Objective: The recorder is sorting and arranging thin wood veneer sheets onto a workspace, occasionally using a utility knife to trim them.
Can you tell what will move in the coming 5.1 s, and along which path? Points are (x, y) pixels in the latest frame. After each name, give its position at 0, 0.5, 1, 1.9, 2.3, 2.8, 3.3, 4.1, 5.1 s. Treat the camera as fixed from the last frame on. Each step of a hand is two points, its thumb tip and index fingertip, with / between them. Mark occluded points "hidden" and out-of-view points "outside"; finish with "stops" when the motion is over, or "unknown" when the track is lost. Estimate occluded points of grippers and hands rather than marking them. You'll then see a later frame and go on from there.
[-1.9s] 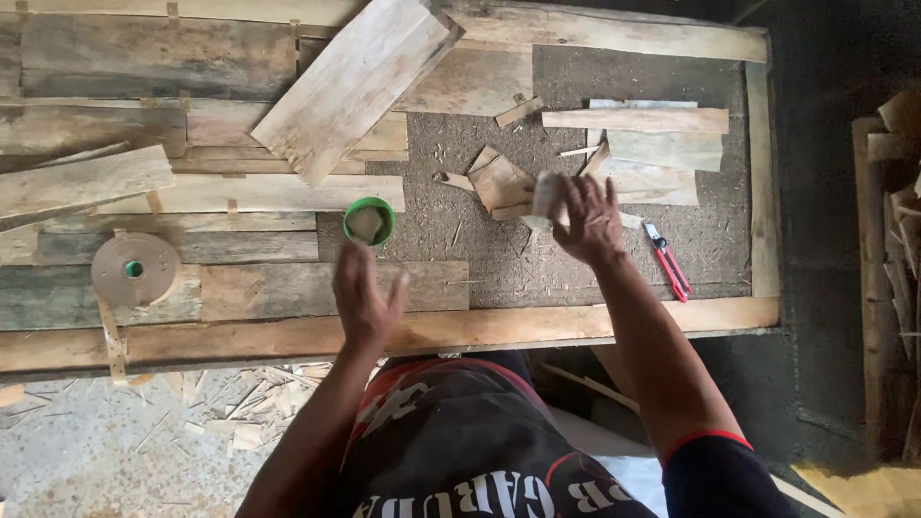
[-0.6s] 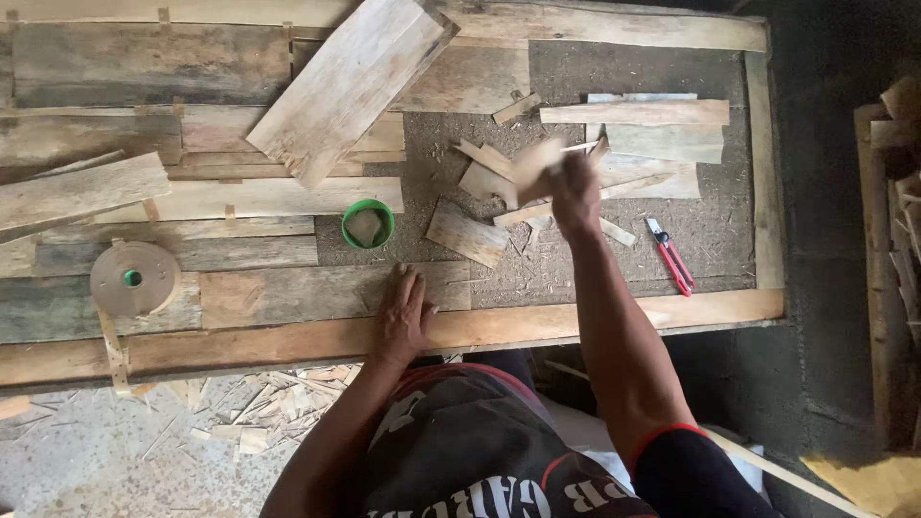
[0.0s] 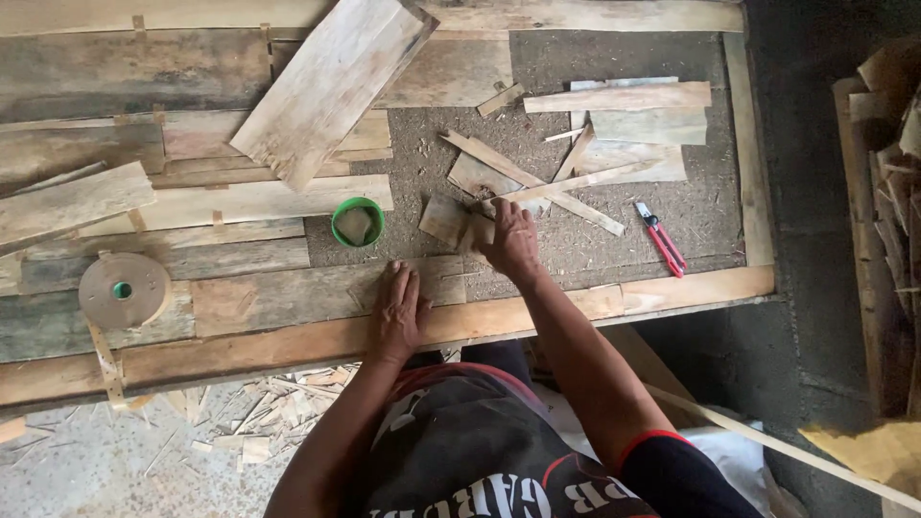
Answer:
small grey square veneer offcut: (446, 222) (514, 214) (527, 193) (480, 192) (482, 173) (492, 197) (451, 254) (279, 432) hidden
small brown veneer offcut: (479, 235) (550, 227) (562, 219) (518, 221) (513, 203) (531, 237) (490, 288) (334, 432) hidden
small tan veneer offcut with knot: (479, 176) (479, 176) (479, 176) (479, 176) (472, 182) (464, 190) (425, 243) hidden hidden
long narrow pointed veneer strip: (576, 183) (576, 183) (576, 183) (576, 183) (556, 96) (542, 63) stops
left hand: (430, 301)/(414, 273) (428, 299)/(412, 268) (430, 304)/(415, 272) (431, 308)/(415, 278) (428, 308)/(412, 278) (429, 308)/(412, 278) (459, 295)/(457, 298) (321, 423)/(308, 407) (412, 353)/(382, 321)
right hand: (475, 245)/(495, 196) (552, 228)/(551, 216) (565, 219)/(568, 210) (505, 223)/(526, 177) (527, 170)/(524, 160) (535, 215)/(541, 174) (497, 271)/(498, 239) (500, 260)/(505, 251) (481, 281)/(482, 271)

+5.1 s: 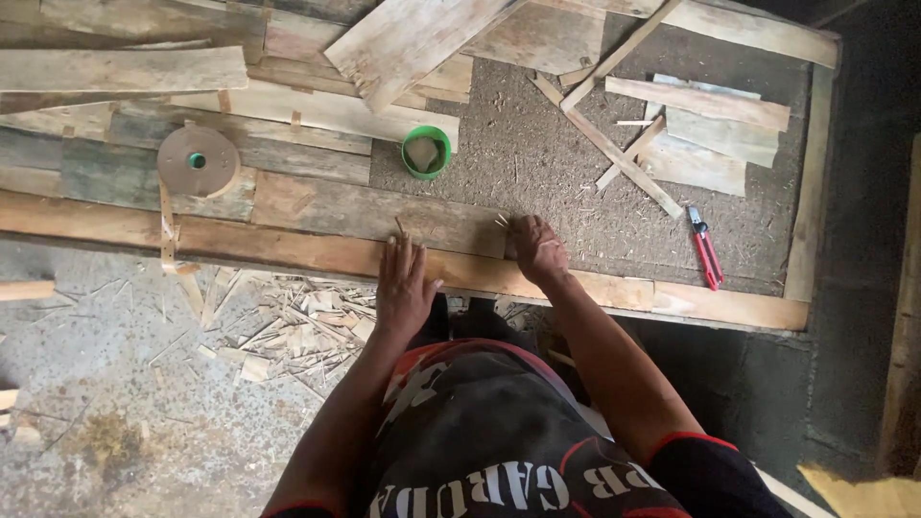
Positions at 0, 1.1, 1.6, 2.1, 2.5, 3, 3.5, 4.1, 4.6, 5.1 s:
long narrow pointed veneer strip: (622, 52) (622, 52) (622, 52) (622, 52) (622, 52) (622, 52) (622, 52) (622, 52) (636, 2) (658, 46)
long narrow tan veneer strip: (609, 148) (609, 148) (609, 148) (609, 148) (609, 148) (609, 148) (614, 127) (677, 130) stops
short tapered veneer strip: (630, 152) (630, 152) (630, 152) (632, 138) (688, 141) (615, 126) (619, 96) (623, 56) (622, 31) (629, 40)
left hand: (441, 280)/(420, 243) (391, 223)/(379, 210) (376, 308)/(359, 302) (382, 378)/(373, 373) (382, 370)/(376, 372) (393, 361)/(375, 367) (400, 363)/(384, 369) (407, 368)/(393, 373) (410, 392)/(397, 399) (411, 379)/(397, 385)
right hand: (517, 234)/(520, 224) (644, 170)/(651, 171) (662, 144)/(640, 115) (649, 136)/(644, 131) (683, 140)/(685, 139) (608, 154)/(611, 142) (614, 166)/(627, 170) (622, 61)/(616, 70) (607, 41)/(601, 28) (622, 48)/(624, 58)

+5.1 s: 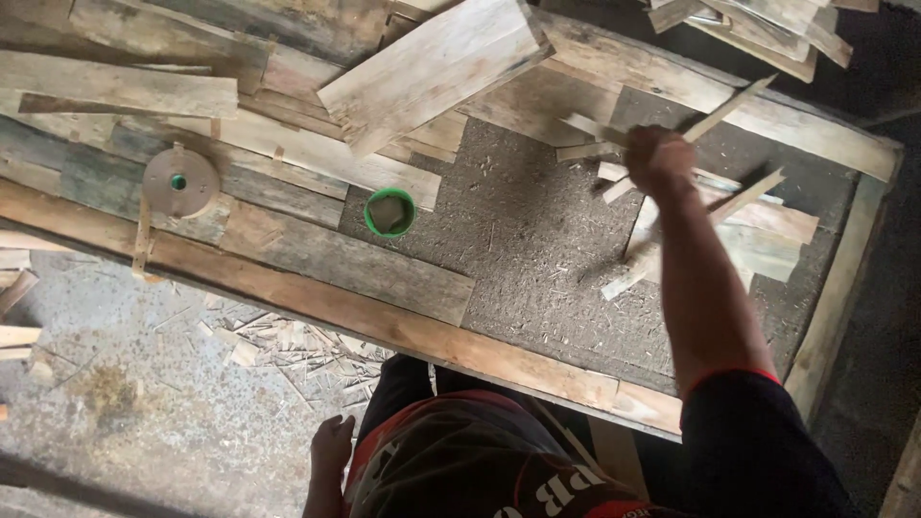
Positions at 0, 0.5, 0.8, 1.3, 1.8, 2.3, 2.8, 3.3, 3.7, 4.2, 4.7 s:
long narrow tan veneer strip: (708, 220) (708, 220) (708, 220) (708, 220) (708, 220) (708, 220) (708, 220) (708, 220) (708, 220) (713, 220) (766, 254)
short tapered veneer strip: (633, 141) (579, 153) (546, 159) (494, 171) (503, 200) hidden hidden hidden hidden hidden hidden
left hand: (352, 417)/(341, 416) (351, 420)/(339, 416) (347, 435)/(336, 435) (345, 434)/(335, 433) (344, 434)/(335, 434) (339, 431)/(330, 429) (335, 421)/(328, 416) (336, 430)/(329, 430) (345, 404)/(335, 401) (362, 388)/(352, 384) (370, 388)/(359, 387)
right hand: (629, 144)/(631, 153) (585, 147)/(587, 129) (593, 152)/(594, 139) (480, 176)/(484, 144) (499, 197)/(489, 191) (474, 287)/(459, 282) (465, 258)/(469, 259) (508, 237)/(500, 229) (472, 335)/(474, 315) (641, 281)/(650, 282) (673, 249)/(671, 245)

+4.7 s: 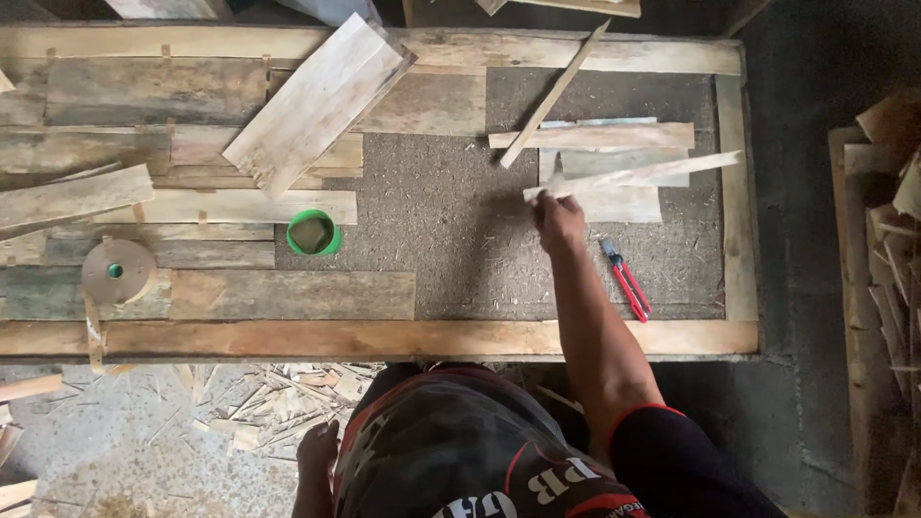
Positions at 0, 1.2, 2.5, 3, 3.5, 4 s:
long narrow pointed veneer strip: (554, 94) (537, 119) (545, 151) hidden hidden hidden
long narrow tan veneer strip: (633, 174) (578, 157) (564, 150) hidden hidden hidden
stack of pale veneer sheets: (612, 164) (585, 187) (585, 181) (506, 195) (371, 182) (192, 187)
left hand: (336, 418)/(329, 423) (340, 413)/(332, 418) (318, 395)/(310, 394) (319, 286)/(283, 257) (277, 299)/(274, 301) (188, 281)/(196, 275)
right hand: (545, 192)/(543, 190) (555, 182)/(527, 115) (550, 177)/(537, 139) (429, 199)/(418, 184) (269, 288)/(266, 275) (114, 313)/(28, 319)

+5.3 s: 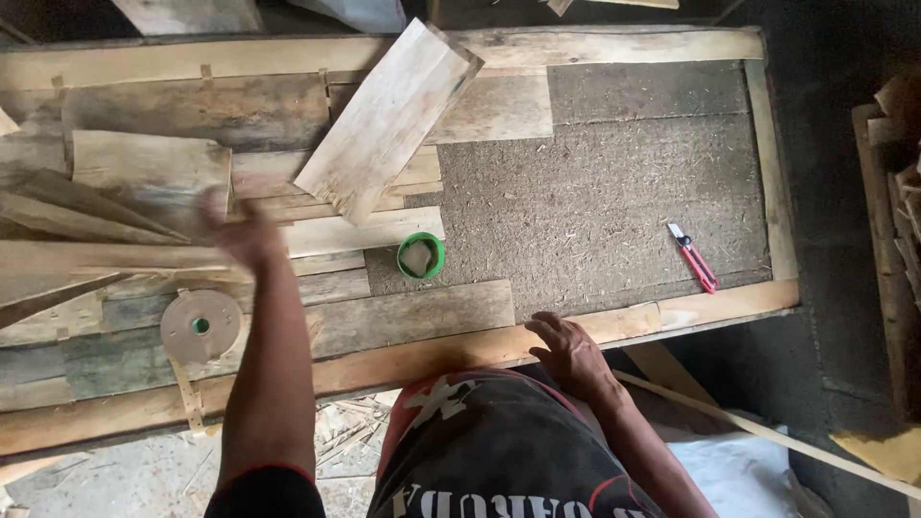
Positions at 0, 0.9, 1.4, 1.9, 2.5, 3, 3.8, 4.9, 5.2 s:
wide pale veneer sheet: (384, 121) (394, 128) (385, 99) (514, 120) (555, 139) (636, 169) (672, 131) (639, 103) (639, 98)
left hand: (243, 192)/(217, 192) (321, 179)/(316, 167) (323, 175)/(321, 166) (476, 234)/(472, 222) (562, 210)/(519, 180) (568, 198)/(556, 200) (599, 180)/(599, 183) (544, 164)/(546, 142) (537, 154)/(558, 131)
right hand: (533, 352)/(530, 323) (547, 363)/(544, 335) (543, 341)/(542, 316) (544, 273)/(553, 245) (647, 237)/(647, 230) (758, 187)/(737, 157) (668, 184)/(661, 174) (655, 139)/(649, 138) (654, 134)/(647, 136)

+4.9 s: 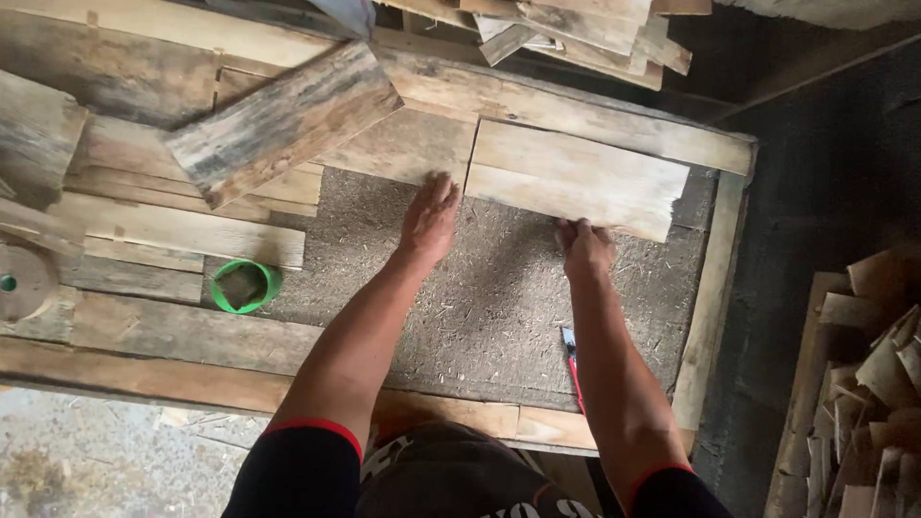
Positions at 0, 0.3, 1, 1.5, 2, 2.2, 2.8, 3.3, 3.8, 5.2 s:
wide pale veneer sheet: (574, 177) (574, 174) (572, 176) (570, 173) (566, 169) (566, 168) (568, 169) (567, 168) (564, 169) (561, 218)
right hand: (585, 221)/(583, 215) (584, 217)/(578, 214) (583, 217)/(578, 215) (583, 216)/(577, 218) (582, 209)/(579, 214) (582, 209)/(578, 214) (586, 210)/(581, 214) (582, 211)/(578, 216) (583, 216)/(576, 219) (631, 280)/(640, 299)

